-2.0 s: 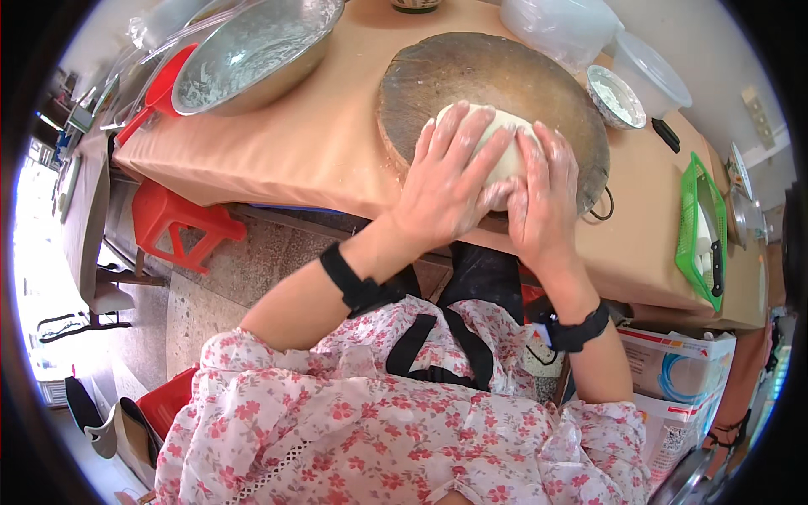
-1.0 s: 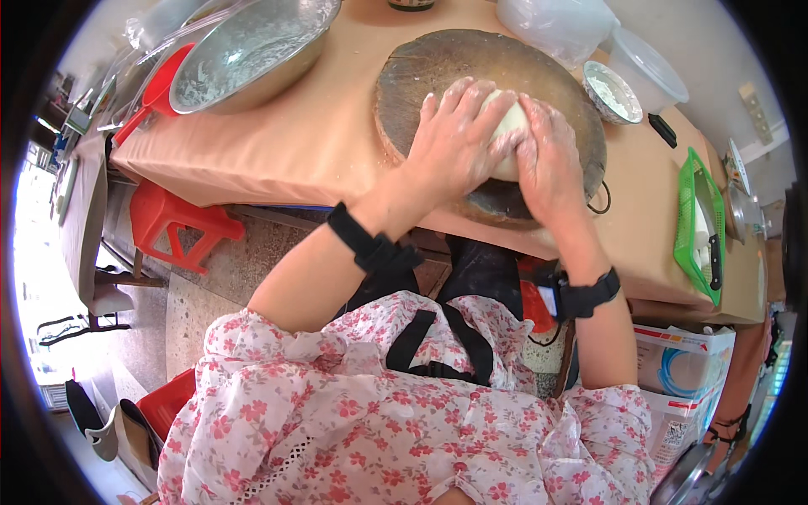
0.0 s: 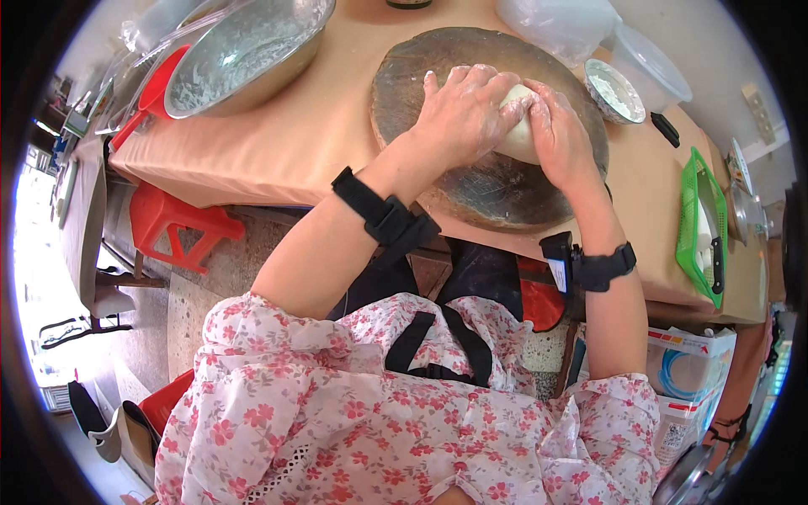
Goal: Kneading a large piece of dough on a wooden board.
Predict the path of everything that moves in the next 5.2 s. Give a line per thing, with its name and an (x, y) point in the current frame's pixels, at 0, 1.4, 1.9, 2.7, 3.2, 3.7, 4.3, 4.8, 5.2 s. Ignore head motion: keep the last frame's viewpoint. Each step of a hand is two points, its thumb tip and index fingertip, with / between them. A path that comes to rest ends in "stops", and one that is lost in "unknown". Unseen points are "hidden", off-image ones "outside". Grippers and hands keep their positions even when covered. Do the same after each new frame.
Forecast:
large white dough: (508, 124) (506, 142) (495, 162) (497, 152) (497, 152) (504, 146) (494, 149) (501, 144) (502, 148)
left hand: (517, 108)/(509, 81) (517, 112)/(512, 99) (499, 211)/(506, 157) (508, 168)/(512, 119) (506, 158)/(510, 110) (508, 131)/(511, 102) (502, 151)/(507, 114) (508, 124)/(510, 95) (505, 132)/(507, 101)
right hand: (530, 104)/(528, 83) (530, 116)/(525, 100) (508, 210)/(523, 165) (518, 168)/(528, 125) (518, 157)/(527, 116) (522, 131)/(523, 103) (515, 152)/(521, 115) (518, 123)/(521, 101) (517, 131)/(521, 103)

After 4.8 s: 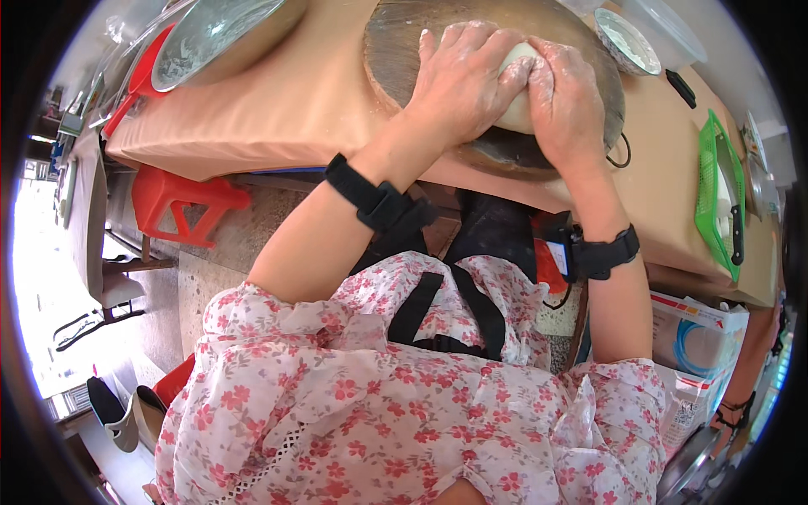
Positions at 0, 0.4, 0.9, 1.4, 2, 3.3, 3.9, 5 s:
large white dough: (513, 87) (514, 92) (511, 84) (511, 84) (511, 84) (519, 104) (515, 84) (517, 84)
left hand: (519, 66)/(520, 36) (515, 74)/(516, 43) outside (514, 22)/outside (617, 204)/(611, 186) (533, 92)/(530, 51) (522, 36)/(515, 32) (505, 58)/(507, 40)
right hand: (530, 65)/(532, 43) (529, 74)/(533, 45) (453, 204)/(460, 142) (409, 229)/(405, 214) (683, 61)/(648, 36) (536, 88)/(535, 55) (539, 32)/(534, 38) (540, 42)/(525, 37)

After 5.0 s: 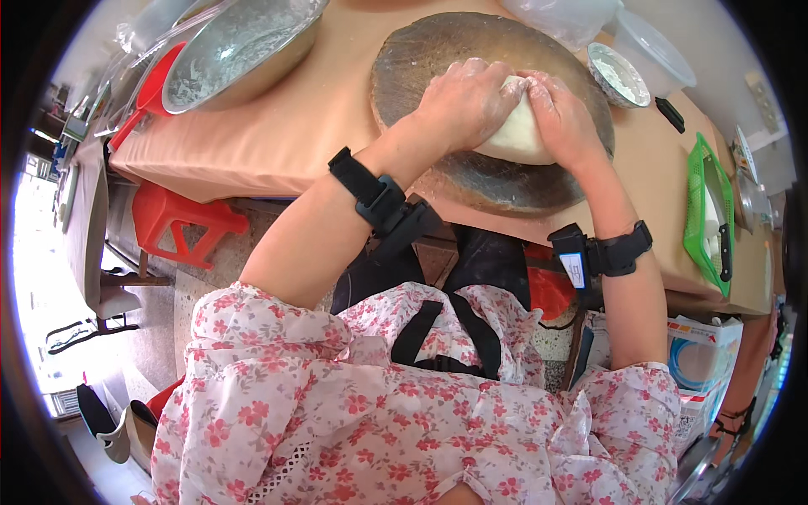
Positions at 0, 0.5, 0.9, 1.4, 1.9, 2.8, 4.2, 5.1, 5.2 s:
large white dough: (511, 121) (507, 165) (510, 132) (505, 146) (508, 146) (509, 125) (508, 119) (519, 161) (513, 151)
left hand: (501, 97)/(503, 79) (503, 217)/(517, 163) (511, 119)/(503, 80) (508, 167)/(508, 113) (513, 171)/(508, 110) (508, 105)/(501, 76) (509, 90)/(500, 64) (517, 227)/(525, 141) (514, 210)/(509, 124)
right hand: (533, 83)/(520, 77) (525, 210)/(536, 163) (530, 110)/(527, 83) (529, 163)/(534, 117) (526, 162)/(537, 115) (532, 100)/(528, 80) (531, 84)/(526, 71) (524, 204)/(545, 155) (521, 183)/(544, 132)

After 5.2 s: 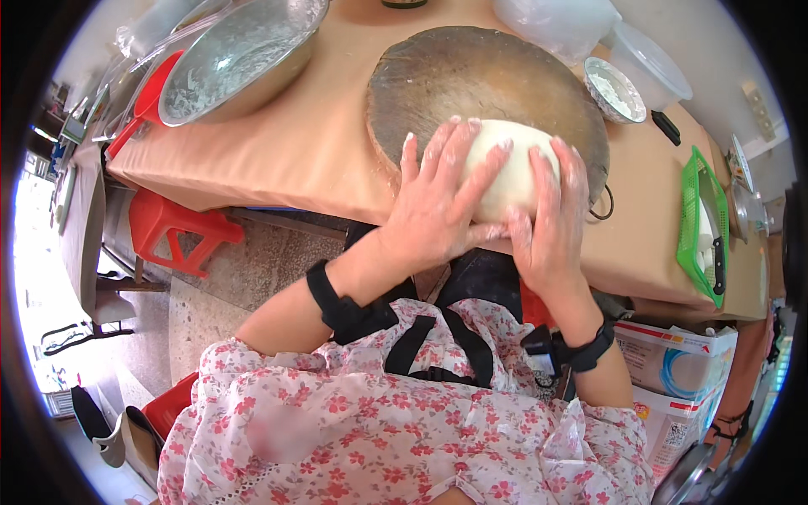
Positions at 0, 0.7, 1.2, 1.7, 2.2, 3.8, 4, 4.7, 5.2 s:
large white dough: (505, 169) (511, 157) (510, 147) (513, 152) (498, 172) (510, 147) (500, 181) (508, 141) (500, 188)
left hand: (505, 228)/(500, 144) (492, 196)/(478, 103) (489, 182)/(513, 112) (520, 140)/(520, 105) (510, 181)/(507, 134) (509, 111)/(503, 97) (495, 203)/(502, 155) (513, 95)/(506, 89) (495, 224)/(500, 173)
right hand: (512, 203)/(535, 152) (516, 165)/(546, 120) (518, 178)/(553, 117) (529, 147)/(535, 110) (510, 185)/(520, 141) (523, 117)/(522, 96) (509, 210)/(522, 166) (525, 100)/(527, 83) (512, 231)/(526, 185)

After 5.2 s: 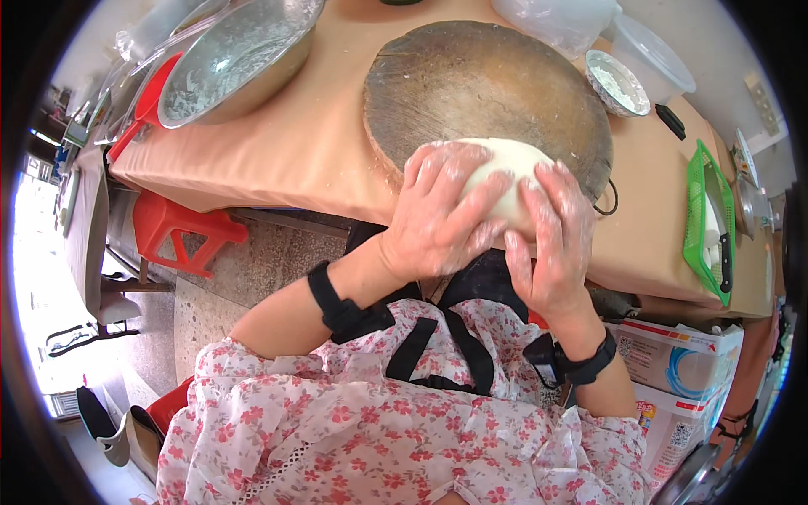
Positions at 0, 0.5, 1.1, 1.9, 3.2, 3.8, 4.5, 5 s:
large white dough: (500, 184) (507, 142) (509, 164) (509, 138) (499, 183) (508, 135) (499, 182) (501, 141)
left hand: (495, 222)/(500, 169) (516, 107)/(503, 87) (502, 169)/(482, 116) (523, 106)/(509, 84) (496, 231)/(507, 176) (507, 102)/(500, 79) (496, 199)/(501, 150) (499, 87)/(493, 82)
right hand: (513, 229)/(527, 182) (525, 107)/(528, 84) (552, 146)/(551, 126) (529, 102)/(523, 88) (516, 226)/(529, 178) (527, 101)/(522, 81) (509, 211)/(521, 163) (516, 99)/(513, 81)

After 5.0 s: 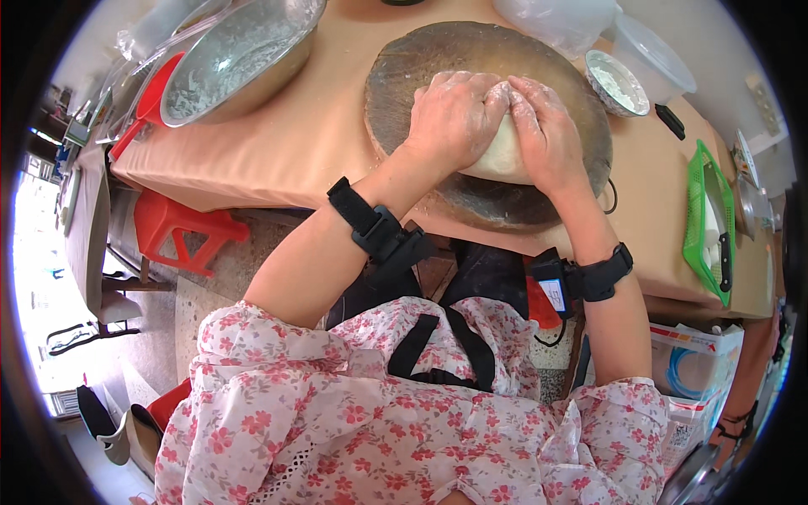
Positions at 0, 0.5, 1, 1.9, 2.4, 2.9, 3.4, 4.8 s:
large white dough: (501, 141) (498, 186) (502, 146) (498, 198) (501, 145) (520, 137) (512, 148) (503, 168)
left hand: (499, 89)/(493, 83) (484, 213)/(498, 169) (495, 100)/(496, 86) (490, 222)/(497, 169) (485, 100)/(476, 101) (505, 120)/(507, 85) (514, 122)/(510, 99) (512, 197)/(515, 140)
right hand: (516, 100)/(513, 82) (518, 201)/(524, 169) (513, 94)/(505, 92) (490, 239)/(503, 194) (538, 117)/(531, 102) (559, 126)/(562, 93) (529, 117)/(526, 99) (506, 189)/(530, 141)

